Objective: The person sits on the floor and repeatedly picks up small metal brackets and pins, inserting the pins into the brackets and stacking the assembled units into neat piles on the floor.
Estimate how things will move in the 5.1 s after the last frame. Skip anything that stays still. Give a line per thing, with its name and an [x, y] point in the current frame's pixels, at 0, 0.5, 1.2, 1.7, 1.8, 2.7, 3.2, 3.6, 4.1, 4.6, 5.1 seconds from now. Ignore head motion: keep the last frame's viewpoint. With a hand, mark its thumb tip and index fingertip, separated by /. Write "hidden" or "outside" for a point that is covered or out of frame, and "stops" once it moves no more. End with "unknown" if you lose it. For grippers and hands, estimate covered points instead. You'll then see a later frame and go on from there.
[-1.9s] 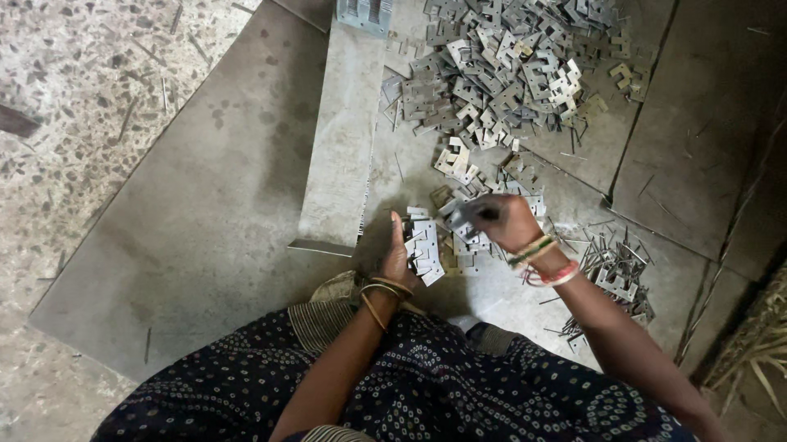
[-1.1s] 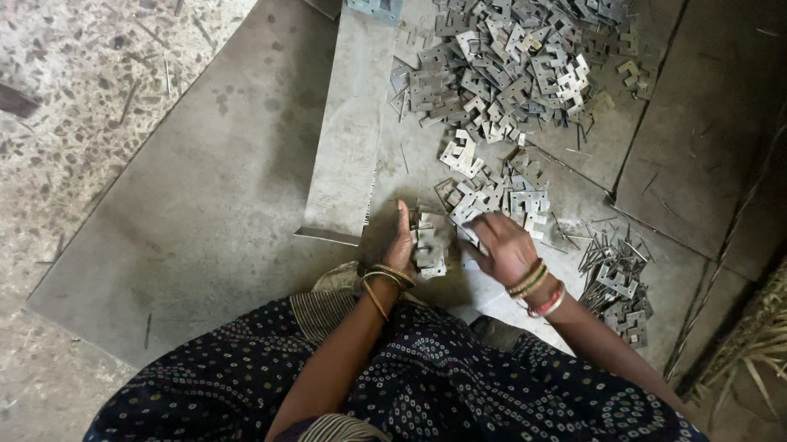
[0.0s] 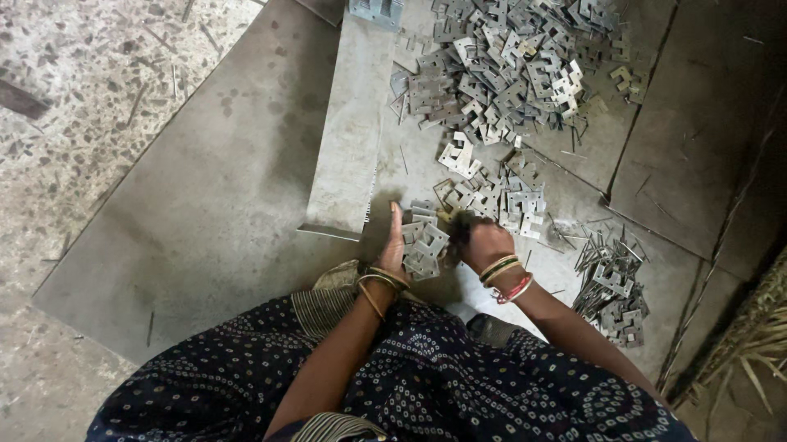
left hand: [387, 208]/[411, 208] [403, 206]/[440, 225] [410, 212]/[436, 224] [398, 212]/[421, 222] [404, 213]/[424, 219] [424, 224]/[432, 226] [406, 219]/[428, 227] [398, 218]/[423, 230] [419, 225]/[433, 229] [418, 226]/[432, 229] [424, 234]/[438, 233]
right hand: [461, 242]/[470, 232] [473, 252]/[468, 241] [478, 222]/[468, 204] [467, 210]/[457, 193] [460, 217]/[453, 205] [455, 247]/[473, 229] [468, 222]/[480, 202] [482, 239]/[490, 201] [474, 206]/[470, 197] [489, 210]/[465, 194] [480, 219]/[464, 189]

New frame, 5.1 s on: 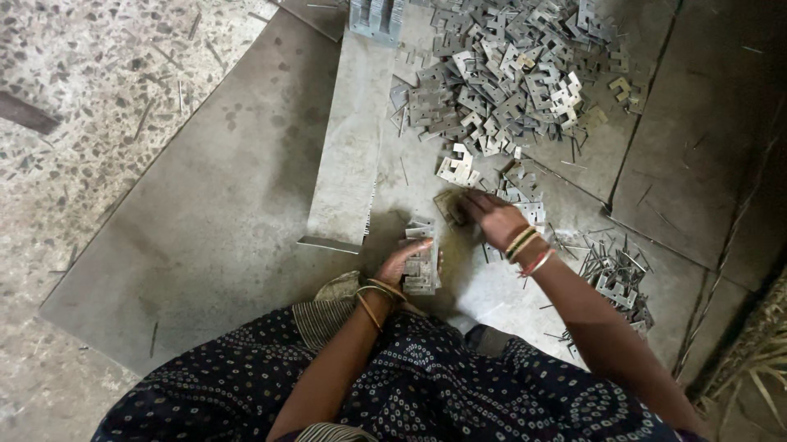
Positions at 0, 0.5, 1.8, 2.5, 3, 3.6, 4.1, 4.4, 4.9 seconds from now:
stack of notched metal brackets: [422, 258] [417, 256] [416, 248] [422, 254] [421, 250] [413, 245] [413, 250] [430, 240] [436, 224]
notched metal bracket: hidden [448, 205] [466, 210] hidden hidden hidden hidden hidden hidden
left hand: [424, 240]/[438, 239] [417, 231]/[429, 236] [407, 224]/[418, 222] [410, 223]/[429, 231] [414, 228]/[430, 231] [408, 229]/[422, 230] [411, 232]/[422, 229] [424, 225]/[438, 214] [445, 210]/[446, 198]
right hand: [480, 226]/[464, 196] [467, 227]/[457, 204] [464, 212]/[471, 209] [459, 248]/[464, 242] [480, 218]/[484, 205] [491, 241]/[487, 227] [465, 229]/[472, 221] [480, 246]/[471, 239] [481, 224]/[467, 226]

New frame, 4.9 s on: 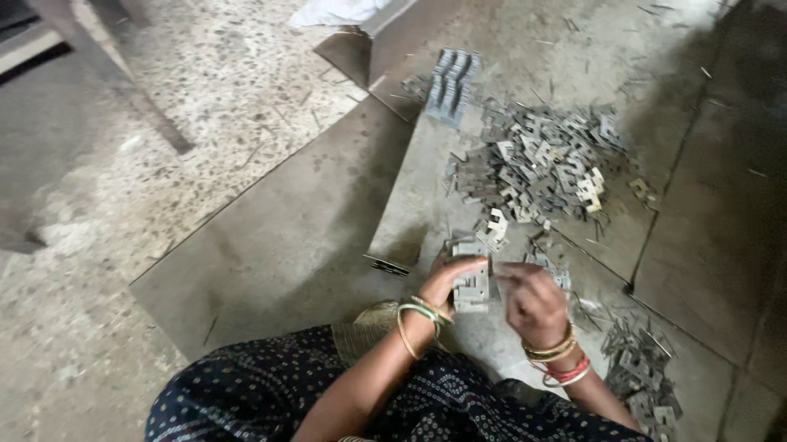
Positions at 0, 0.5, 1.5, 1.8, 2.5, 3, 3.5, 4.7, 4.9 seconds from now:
stack of notched metal brackets: [470, 275] [428, 222] [405, 229] [403, 227] [402, 231] [405, 234] [406, 227] [431, 137] [433, 129]
left hand: [480, 263]/[481, 255] [415, 241]/[424, 210] [364, 165]/[396, 188] [365, 168]/[399, 173] [373, 174]/[398, 181] [368, 176]/[395, 184] [377, 176]/[399, 174] [421, 152]/[435, 117] [421, 146]/[434, 101]
right hand: [511, 277]/[499, 275] [438, 260]/[459, 222] [404, 252]/[433, 198] [401, 253]/[433, 198] [406, 258]/[420, 210] [403, 258]/[439, 210] [391, 247]/[432, 202] [485, 300]/[508, 272] [495, 300]/[520, 275]

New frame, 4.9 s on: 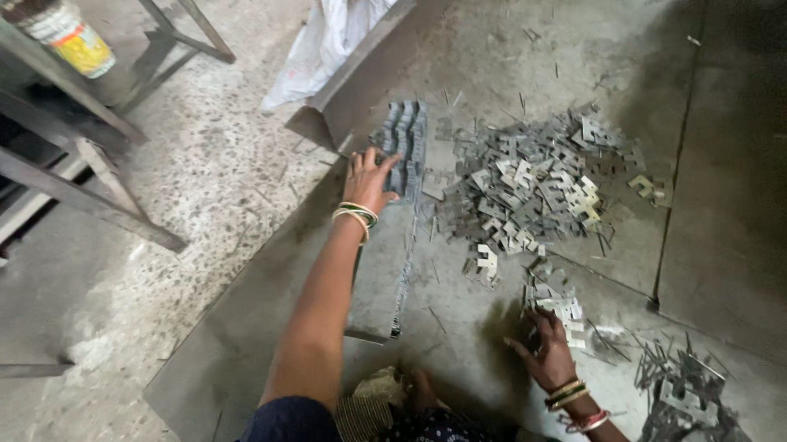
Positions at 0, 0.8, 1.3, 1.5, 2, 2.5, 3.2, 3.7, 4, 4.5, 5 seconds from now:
small bunch of metal pins: hidden [471, 365] [475, 363] [479, 365] hidden hidden [462, 331] [466, 329] [467, 330] [468, 332] [474, 334]
left hand: [395, 200]/[396, 155] [491, 373]/[486, 362] [494, 368]/[490, 361] [499, 373]/[496, 365] [471, 335]/[491, 337] [482, 339]/[489, 330] [473, 338]/[474, 327] [477, 342]/[478, 326] [469, 335]/[481, 330] [479, 336]/[482, 322] [472, 336]/[485, 329]
right hand: [511, 342]/[533, 309] [548, 293]/[551, 278] [540, 314]/[543, 300] [545, 316]/[544, 302] [550, 353]/[544, 335] [535, 349]/[541, 339] [521, 345]/[537, 341] [551, 349]/[553, 340] [521, 350]/[524, 349] [575, 376]/[580, 367] [535, 370]/[554, 359]

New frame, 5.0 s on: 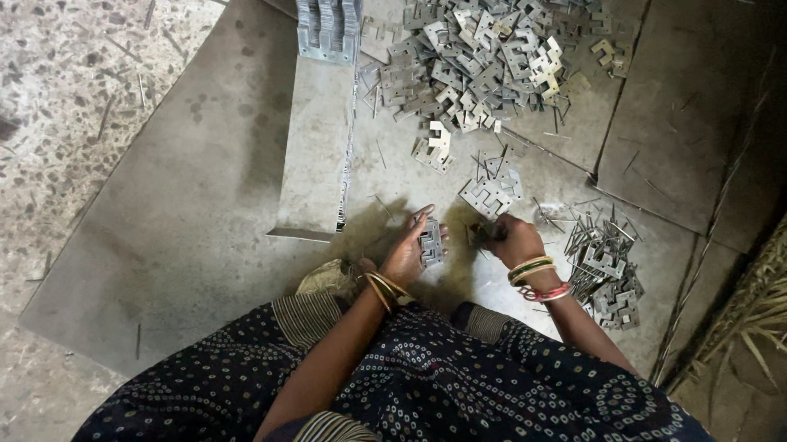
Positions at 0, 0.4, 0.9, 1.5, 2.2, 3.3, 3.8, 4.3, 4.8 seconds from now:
small stack of notched metal brackets: [430, 242] [433, 250] [433, 255] [434, 252] [430, 248] [356, 196] [348, 212] [405, 241] [425, 251]
small bunch of metal pins: [422, 214] [423, 218] [421, 227] [428, 221] [419, 215] [331, 156] [322, 177] [389, 207] [415, 218]
notched metal bracket: [478, 233] [478, 233] [479, 231] [435, 252] hidden hidden hidden hidden hidden
left hand: [421, 216]/[432, 207] [438, 235]/[435, 208] [438, 224]/[438, 216] [438, 230]/[441, 215] [417, 217]/[437, 217] [333, 170]/[339, 144] [318, 187]/[326, 164] [395, 214]/[399, 195] [413, 220]/[426, 211]
right hand: [478, 242]/[495, 231] [515, 239]/[521, 229] [477, 244]/[488, 234] [493, 244]/[492, 233] [486, 208]/[494, 202] [457, 205]/[461, 200] [419, 228]/[415, 217] [479, 211]/[484, 210] [468, 273]/[467, 260]

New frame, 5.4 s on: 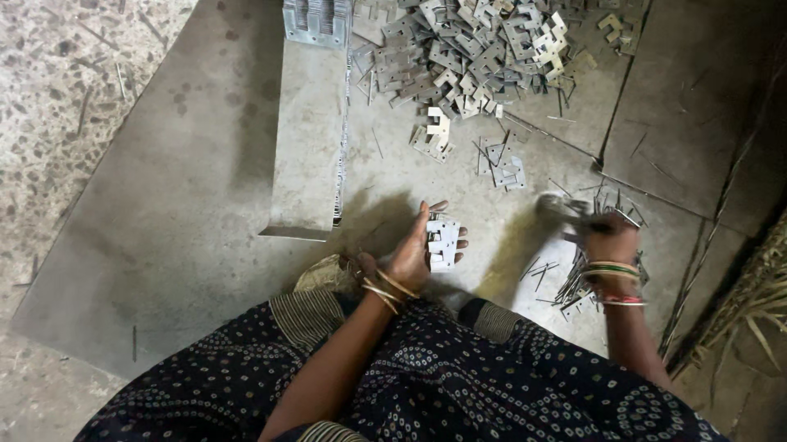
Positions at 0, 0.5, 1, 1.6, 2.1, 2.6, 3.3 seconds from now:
small stack of notched metal brackets: [443, 244] [429, 242] [426, 241] [425, 242] [430, 237] [427, 237] [419, 242]
left hand: [420, 208]/[447, 208] [415, 214]/[442, 215] [411, 208]/[434, 206] [408, 204]/[438, 204] [405, 202]/[435, 205] [403, 200]/[440, 216] [394, 204]/[425, 200]
right hand: [580, 222]/[582, 217] [497, 167]/[514, 165] [495, 197]/[495, 184] [508, 202]/[514, 190] [484, 216]/[494, 201] [482, 214]/[473, 200] [488, 190]/[498, 168]

